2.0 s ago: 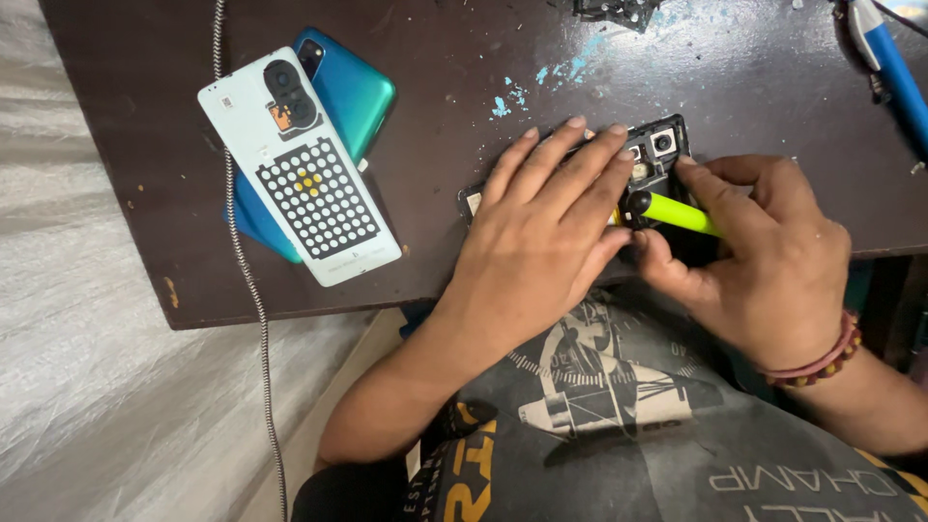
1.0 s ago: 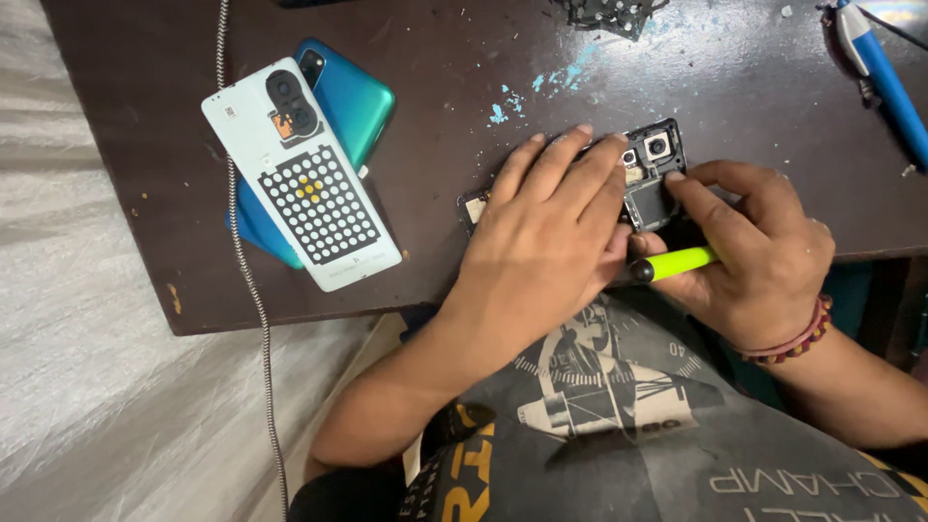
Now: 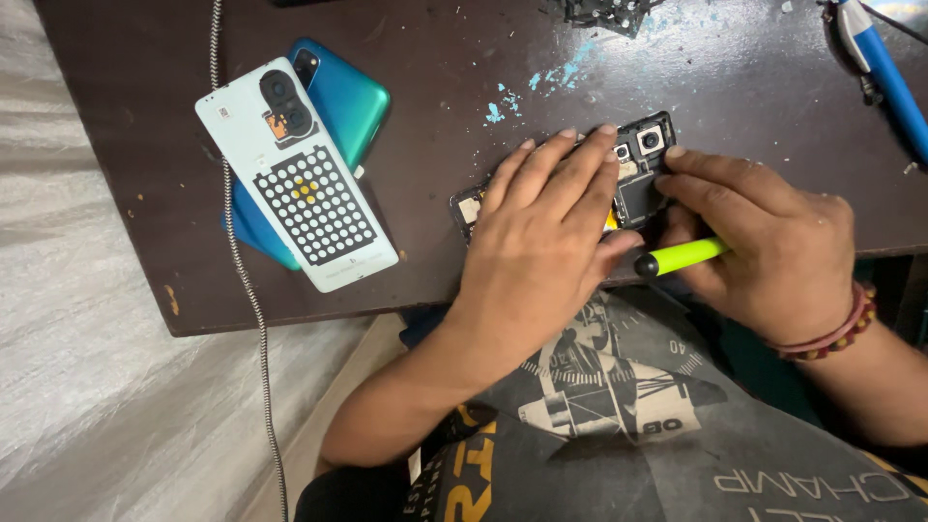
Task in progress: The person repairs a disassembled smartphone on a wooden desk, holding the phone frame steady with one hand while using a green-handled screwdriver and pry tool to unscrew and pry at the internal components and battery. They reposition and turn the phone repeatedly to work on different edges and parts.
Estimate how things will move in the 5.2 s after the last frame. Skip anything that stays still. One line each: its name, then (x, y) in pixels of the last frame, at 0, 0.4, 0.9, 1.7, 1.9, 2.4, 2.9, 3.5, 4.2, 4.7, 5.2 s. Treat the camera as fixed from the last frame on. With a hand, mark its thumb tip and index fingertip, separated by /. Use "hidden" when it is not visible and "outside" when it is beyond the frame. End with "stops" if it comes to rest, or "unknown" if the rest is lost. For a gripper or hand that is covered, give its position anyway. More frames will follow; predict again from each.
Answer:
disassembled black smartphone: (570, 203) (571, 201) (568, 199) (576, 201) (571, 200) (569, 199) (569, 197) (569, 153) (551, 203) (560, 205) (560, 205)
green-handled screwdriver: (718, 246) (742, 244) (719, 268) (781, 273) (734, 273) (748, 284) (818, 286) (800, 271) (742, 288) (775, 259) (764, 298)
left hand: (629, 240)/(610, 160) (632, 222)/(610, 166) (631, 224)/(608, 164) (637, 230)/(632, 179) (629, 229)/(627, 178) (600, 236)/(627, 177) (620, 242)/(629, 180) (592, 197)/(604, 128) (593, 229)/(556, 138) (639, 269)/(638, 203) (670, 297)/(679, 267)
right hand: (672, 210)/(666, 177) (715, 233)/(670, 201) (720, 249)/(666, 210) (731, 234)/(721, 210) (693, 245)/(680, 222) (674, 267)/(677, 234) (727, 265)/(752, 259) (744, 254)/(763, 240) (678, 265)/(719, 246) (754, 257)/(754, 252) (739, 315)/(758, 282)

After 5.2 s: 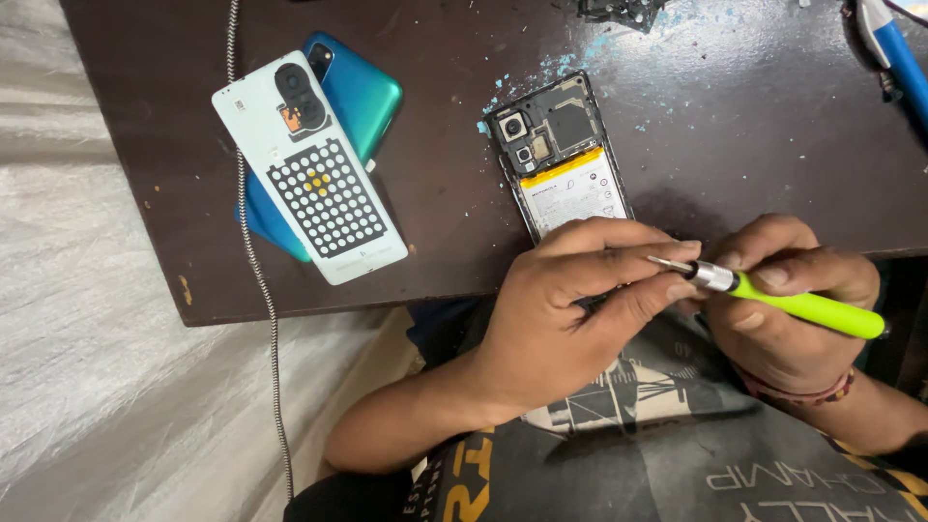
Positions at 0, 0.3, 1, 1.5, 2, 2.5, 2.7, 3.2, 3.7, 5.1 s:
green-handled screwdriver: (776, 297) (747, 299) (699, 281) (702, 279) (685, 259) (681, 265) (697, 273) (705, 247) (685, 226) (732, 292)
left hand: (678, 293)/(688, 263) (643, 251)/(608, 142) (638, 291)/(594, 135) (638, 293)/(589, 136) (636, 297)/(587, 138) (634, 299)/(586, 142) (636, 299)/(588, 141) (641, 298)/(588, 142) (641, 295)/(588, 139) (649, 301)/(586, 152)
right hand: (749, 314)/(770, 281) (687, 275)/(730, 264) (642, 265)/(669, 253) (648, 264)/(669, 248) (636, 239)/(652, 226) (639, 252)/(649, 238) (650, 258)/(660, 243) (655, 233)/(671, 213) (641, 212)/(658, 194) (672, 263)/(704, 261)

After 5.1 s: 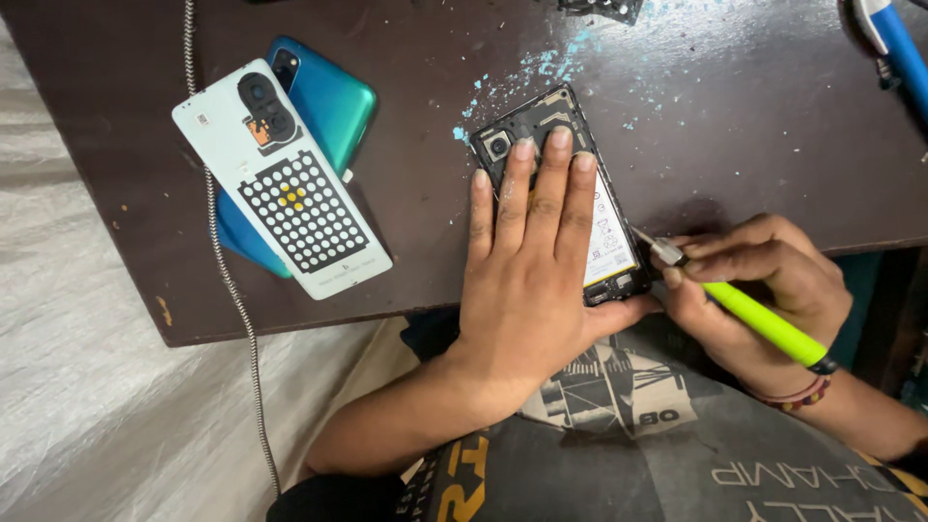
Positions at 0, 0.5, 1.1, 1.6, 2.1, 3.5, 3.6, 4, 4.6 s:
green-handled screwdriver: (734, 302) (739, 287) (739, 291) (716, 287) (696, 313) (696, 296) stops
right hand: (670, 271)/(704, 269) (679, 255)/(711, 254) (682, 260)/(713, 256) (665, 255)/(696, 252) (650, 291)/(666, 278) (655, 276)/(669, 265) (647, 270)/(663, 259) (651, 274)/(669, 261) (648, 266)/(667, 257)

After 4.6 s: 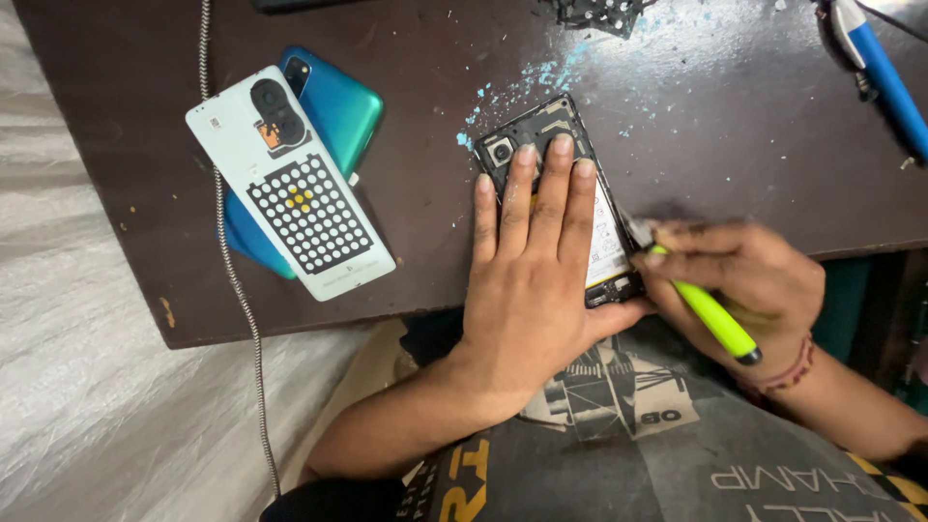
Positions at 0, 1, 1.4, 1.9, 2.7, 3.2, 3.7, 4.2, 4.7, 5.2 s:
green-handled screwdriver: (689, 290) (697, 307) (691, 310) (765, 275) (713, 223) (717, 253) (682, 252) (674, 250) (681, 268) (673, 252)
right hand: (638, 265)/(656, 255) (647, 283)/(662, 268) (643, 284)/(660, 272) (703, 218)/(697, 219) (672, 176)/(688, 179) (646, 220)/(683, 208) (626, 234)/(647, 218) (627, 229)/(636, 214) (632, 244)/(636, 224) (630, 229)/(637, 211)

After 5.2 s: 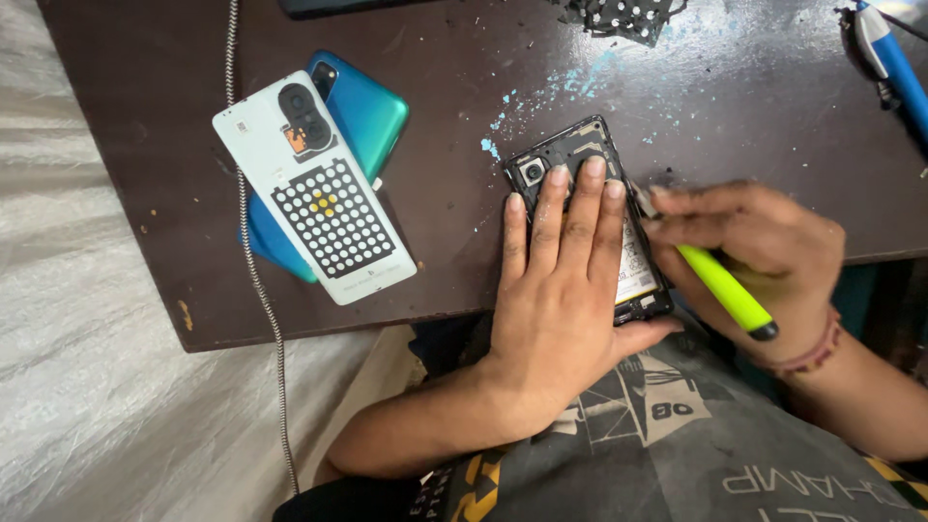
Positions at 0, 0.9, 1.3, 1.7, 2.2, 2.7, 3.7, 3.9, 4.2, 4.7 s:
disassembled black smartphone: (587, 235) (588, 237) (590, 239) (590, 241) (591, 240) (591, 239) (595, 242) (596, 245) (597, 253) (595, 261)
green-handled screwdriver: (699, 261) (701, 256) (698, 247) (701, 251) (707, 267) (697, 248) (708, 235) (774, 219) (685, 201) (704, 199)
left hand: (669, 331)/(610, 187) (670, 332)/(607, 186) (671, 333)/(610, 187) (674, 335)/(613, 189) (672, 335)/(612, 187) (674, 335)/(613, 190) (678, 334)/(614, 196) (681, 336)/(614, 196) (680, 344)/(617, 204) (676, 353)/(615, 214)
right hand: (656, 238)/(664, 221) (650, 231)/(662, 217) (651, 226)/(663, 213) (649, 225)/(661, 211) (655, 237)/(664, 220) (655, 224)/(665, 209) (656, 217)/(665, 203) (699, 177)/(706, 162) (627, 176)/(636, 147) (654, 164)/(667, 154)

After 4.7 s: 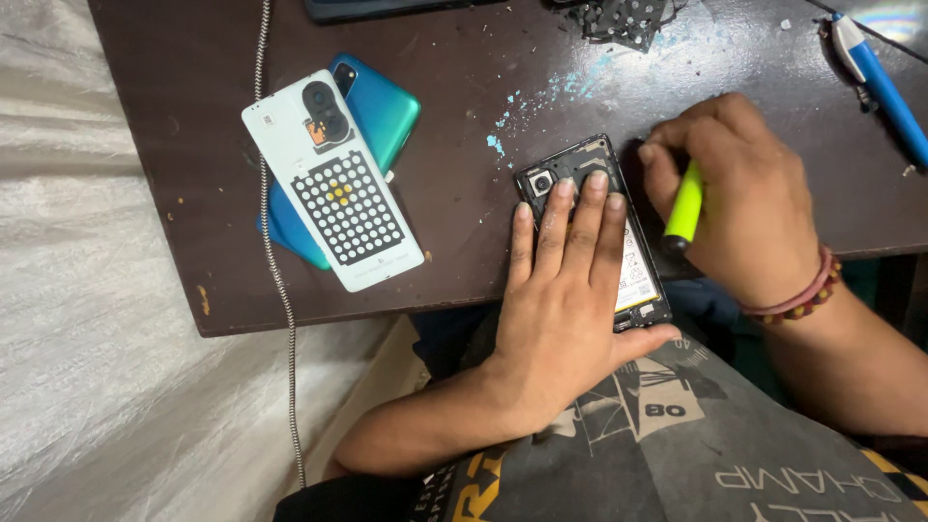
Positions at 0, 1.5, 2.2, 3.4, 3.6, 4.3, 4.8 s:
green-handled screwdriver: (693, 183) (711, 233) (691, 222) (711, 231) (703, 234) (691, 226) (723, 210)
right hand: (646, 150)/(658, 141) (642, 210)/(669, 197) (632, 194)/(661, 184) (648, 204)/(686, 200) (642, 204)/(680, 200) (636, 197)/(676, 199) (676, 166)/(679, 163)

